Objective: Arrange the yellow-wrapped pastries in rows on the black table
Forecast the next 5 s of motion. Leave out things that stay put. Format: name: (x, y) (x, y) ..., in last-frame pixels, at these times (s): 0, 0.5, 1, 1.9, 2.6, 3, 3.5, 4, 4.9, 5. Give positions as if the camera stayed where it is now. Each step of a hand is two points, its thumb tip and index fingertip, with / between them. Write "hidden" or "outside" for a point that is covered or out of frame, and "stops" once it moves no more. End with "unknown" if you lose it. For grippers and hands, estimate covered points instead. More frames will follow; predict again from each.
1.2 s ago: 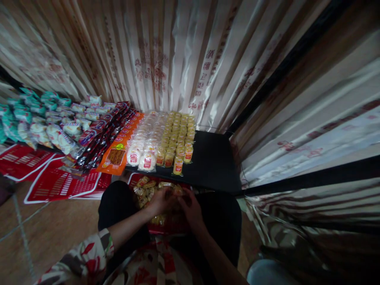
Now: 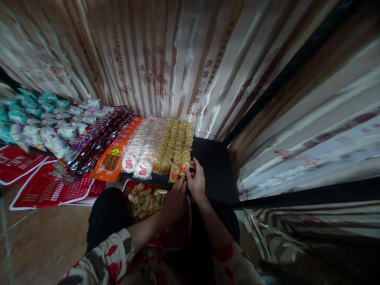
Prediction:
left hand: (181, 196)/(187, 183) (184, 192)/(188, 180) (185, 192)/(189, 177) (185, 190)/(188, 177) (187, 187)/(188, 174) (188, 187)/(188, 173) (186, 185)/(187, 172) (187, 186)/(188, 173) (190, 185)/(188, 172) (191, 185)/(188, 172)
right hand: (187, 169)/(193, 159) (186, 169)/(191, 159) (186, 169)/(188, 160) (198, 153)/(190, 149) (200, 156)/(190, 154) (198, 151)/(189, 148) (202, 144)/(193, 141) (198, 145)/(192, 141) (203, 137)/(193, 134) (208, 142)/(200, 139)

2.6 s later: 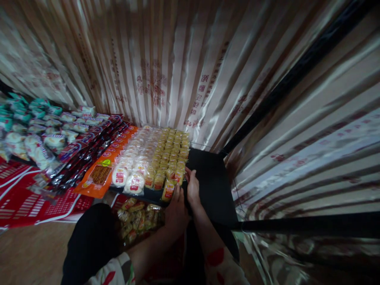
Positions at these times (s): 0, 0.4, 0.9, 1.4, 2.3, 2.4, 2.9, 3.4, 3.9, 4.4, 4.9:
left hand: (181, 205)/(183, 189) (182, 205)/(183, 188) (181, 202)/(182, 187) (181, 204)/(183, 188) (185, 202)/(183, 187) (185, 203)/(183, 187) (185, 205)/(185, 189) (184, 205)/(184, 188) (185, 214)/(187, 197) (160, 214)/(162, 199) (167, 208)/(170, 194)
right hand: (195, 170)/(185, 167) (193, 165)/(185, 161) (198, 157)/(189, 153) (194, 158)/(187, 153) (199, 150)/(189, 146) (204, 155)/(195, 151) (182, 179)/(185, 169) (182, 180)/(184, 173) (182, 182)/(185, 174) (177, 194)/(179, 189) (176, 194)/(176, 188)

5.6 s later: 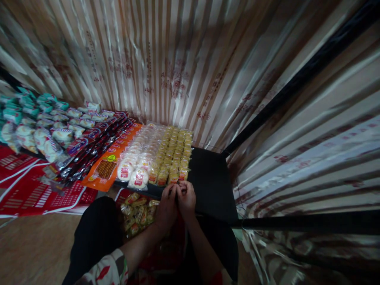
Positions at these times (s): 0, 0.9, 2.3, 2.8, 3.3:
yellow-wrapped pastry: hidden hidden hidden (151, 223) (170, 222)
left hand: (174, 199)/(177, 185) (172, 198)/(173, 181) (141, 233)/(144, 228) (143, 220)/(144, 213) (168, 224)/(174, 211)
right hand: (179, 185)/(180, 184) (184, 179)/(184, 177) unknown

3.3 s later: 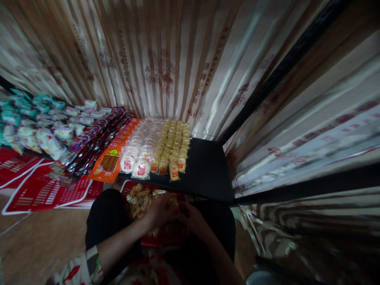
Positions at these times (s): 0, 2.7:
yellow-wrapped pastry: (173, 203) (190, 132)
left hand: (172, 206)/(177, 195) (204, 174)/(204, 164)
right hand: (177, 214)/(174, 205) (200, 164)/(199, 160)

